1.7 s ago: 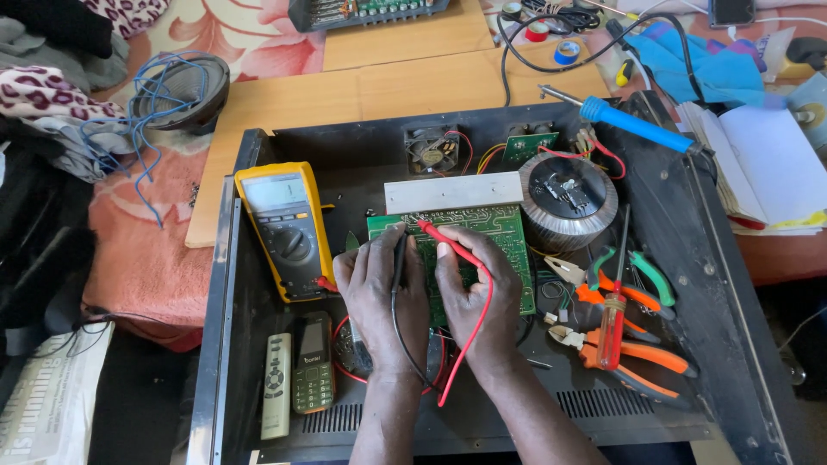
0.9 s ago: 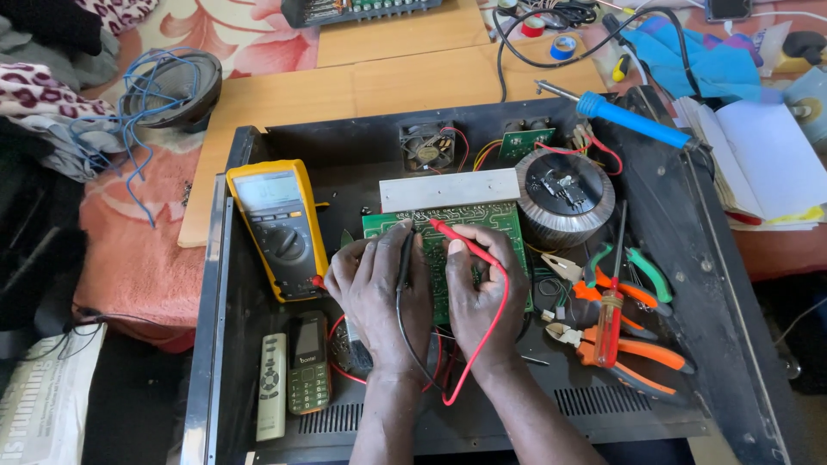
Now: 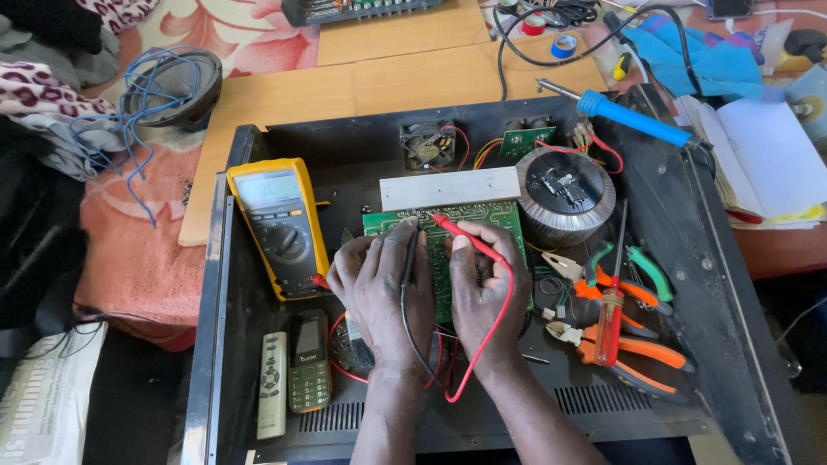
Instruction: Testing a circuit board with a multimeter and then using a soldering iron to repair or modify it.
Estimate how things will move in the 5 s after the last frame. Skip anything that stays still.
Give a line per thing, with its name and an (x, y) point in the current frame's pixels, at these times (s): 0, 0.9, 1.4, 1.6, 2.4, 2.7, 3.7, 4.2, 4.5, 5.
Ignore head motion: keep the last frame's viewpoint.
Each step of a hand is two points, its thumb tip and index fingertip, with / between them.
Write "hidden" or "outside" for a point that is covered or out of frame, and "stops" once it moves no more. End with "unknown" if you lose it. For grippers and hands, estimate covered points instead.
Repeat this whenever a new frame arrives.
left hand: (422, 235)/(416, 225) (422, 235)/(417, 225) (420, 235)/(416, 225) (420, 235)/(417, 225) (439, 232)/(432, 224) (439, 232)/(432, 223) (431, 232)/(424, 222) (434, 232)/(429, 224) stops

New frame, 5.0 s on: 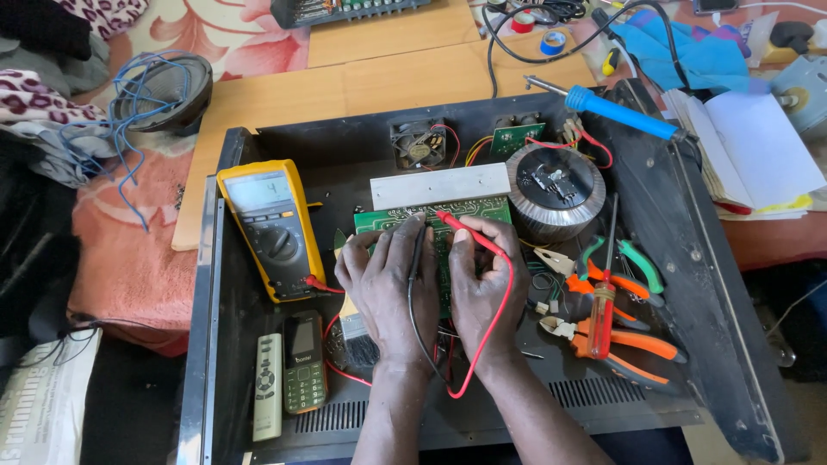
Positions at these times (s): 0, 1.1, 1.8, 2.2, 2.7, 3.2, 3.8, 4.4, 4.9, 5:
red multimeter probe: (460, 227) (477, 225) (477, 224) (477, 225) (477, 224) (476, 231) (494, 226) (482, 228) stops
black multimeter probe: (417, 251) (428, 249) (428, 247) (432, 247) (431, 248) (422, 276) (448, 313) (407, 310) stops
left hand: (430, 231)/(422, 220) (439, 231)/(432, 219) (442, 227)/(434, 219) (448, 229)/(438, 217) (446, 229)/(436, 219) (439, 260)/(430, 238) (466, 299)/(456, 280) (409, 277)/(406, 246) stops
right hand: (467, 227)/(466, 214) (486, 229)/(486, 220) (483, 231)/(483, 222) (485, 229)/(486, 219) (485, 229)/(485, 220) (489, 239)/(486, 232) (528, 223)/(484, 219) (472, 229)/(477, 219) stops

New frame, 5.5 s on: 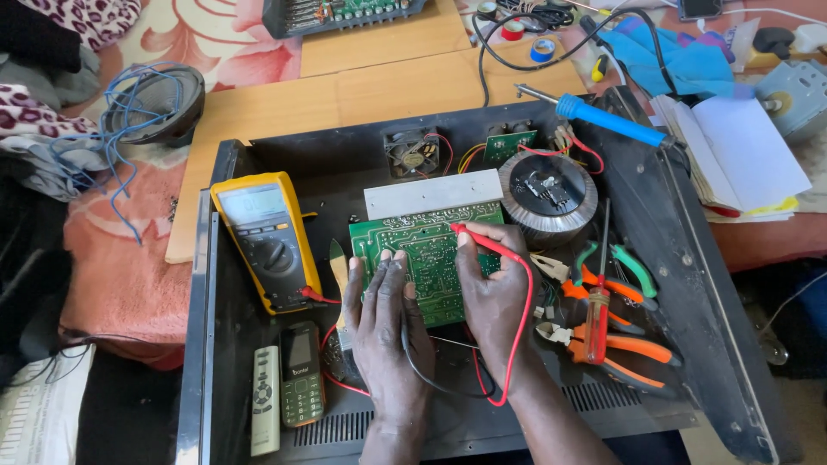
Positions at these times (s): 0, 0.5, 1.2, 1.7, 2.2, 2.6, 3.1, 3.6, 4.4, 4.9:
red multimeter probe: (476, 238) (485, 237) (475, 239) (478, 234) (475, 232) (458, 247) (402, 282) (394, 278) (387, 293) (385, 305)
black multimeter probe: (403, 320) (404, 319) (407, 321) (430, 270) (429, 261) (407, 261) (375, 264) (363, 266) (372, 278) (378, 285)
blue soldering iron: (596, 116) (596, 116) (596, 116) (596, 116) (596, 116) (596, 116) (596, 116) (595, 113) (572, 129) (538, 249)
left hand: (406, 289)/(401, 257) (406, 291)/(401, 258) (411, 287)/(405, 259) (436, 254)/(432, 240) (440, 243)/(432, 230) (422, 267)/(424, 238) (398, 267)/(393, 254) (386, 281)/(377, 253) (397, 274)/(380, 248) (397, 276)/(380, 250)
right hand: (463, 238)/(469, 227) (474, 237)/(477, 227) (459, 239)/(465, 227) (470, 233)/(468, 226) (467, 231)/(463, 221) (448, 247)/(449, 238) (515, 208)/(518, 191) (637, 117)/(637, 122) (633, 136)/(594, 145) (580, 257)/(575, 250)

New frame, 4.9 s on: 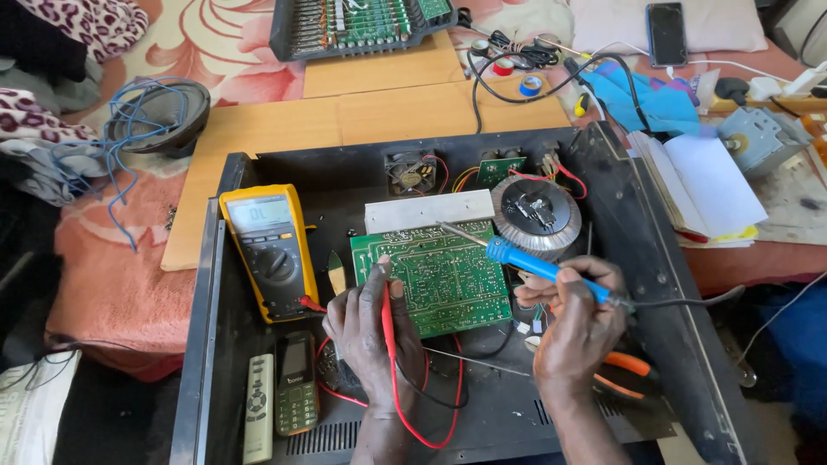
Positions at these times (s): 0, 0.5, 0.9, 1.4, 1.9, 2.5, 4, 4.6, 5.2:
red multimeter probe: (386, 314) (398, 321) (406, 324) (425, 324) (426, 328) (430, 325) (383, 315) (381, 321) (382, 323)
black multimeter probe: (380, 294) (372, 292) (377, 300) (395, 303) (396, 308) (398, 304) (348, 307) (343, 312) (345, 315)
blue soldering iron: (530, 265) (529, 272) (537, 280) (535, 278) (532, 281) (514, 298) (516, 290) (524, 291) (520, 282)
left hand: (399, 286)/(383, 262) (399, 304)/(402, 274) (450, 314)/(403, 282) (472, 347)/(426, 292) (475, 348)/(425, 296) (474, 349)/(428, 299) (432, 320)/(368, 283) stops
right hand: (568, 273)/(563, 267) (541, 275)/(536, 263) (554, 280)/(532, 275) (530, 278)/(530, 266) (546, 281)/(539, 268) (520, 301)/(511, 278) (527, 298)/(520, 280) (540, 293)/(527, 284) (535, 287)/(522, 281)

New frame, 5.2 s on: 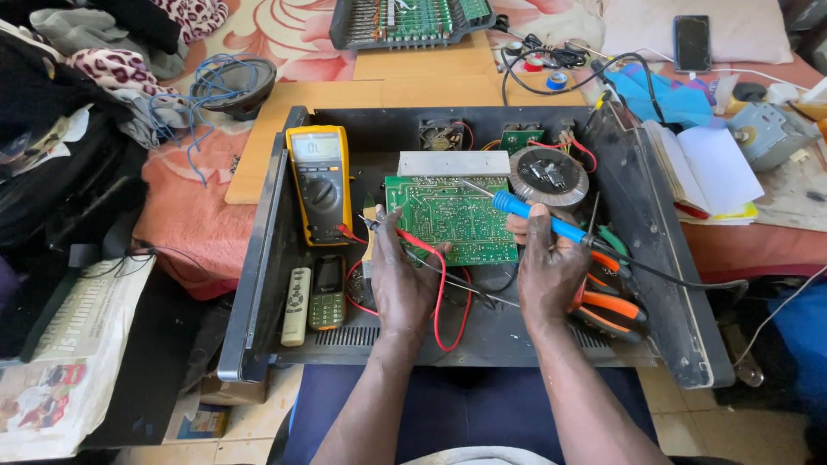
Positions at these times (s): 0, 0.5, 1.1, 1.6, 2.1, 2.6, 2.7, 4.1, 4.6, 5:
blue soldering iron: (526, 212) (524, 210) (523, 209) (524, 211) (519, 196) (526, 204) (528, 206) (527, 201) (535, 209) (533, 209)
right hand: (538, 215)/(528, 213) (537, 214)/(525, 213) (533, 210)/(520, 213) (533, 210)/(526, 206) (528, 204)/(525, 183) (541, 209)/(531, 197) (545, 207)/(533, 197) (535, 202)/(533, 191) (544, 203)/(540, 208) (539, 207)/(537, 200)

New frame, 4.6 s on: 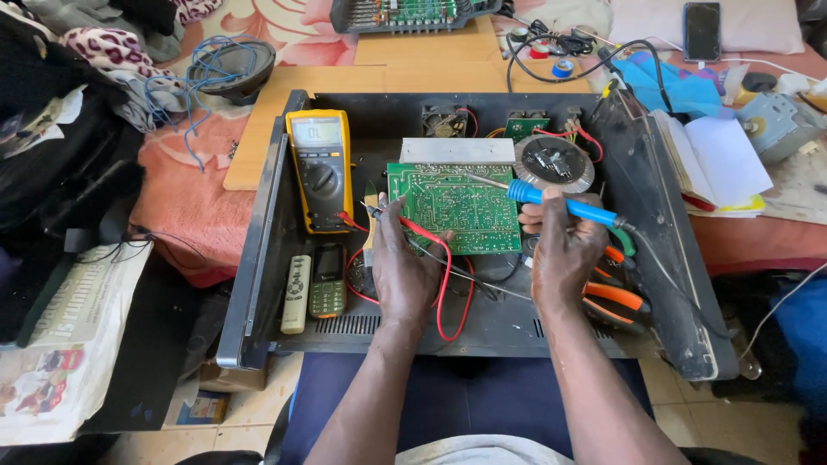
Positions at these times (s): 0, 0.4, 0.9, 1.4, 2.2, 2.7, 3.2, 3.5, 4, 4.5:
right hand: (550, 191)/(546, 197) (545, 196)/(543, 189) (534, 196)/(534, 185) (533, 197)/(532, 186) (532, 197)/(532, 187) (554, 187)/(541, 174) (557, 192)/(546, 180) (554, 195)/(543, 184) (552, 198)/(540, 192) (542, 198)/(534, 188)

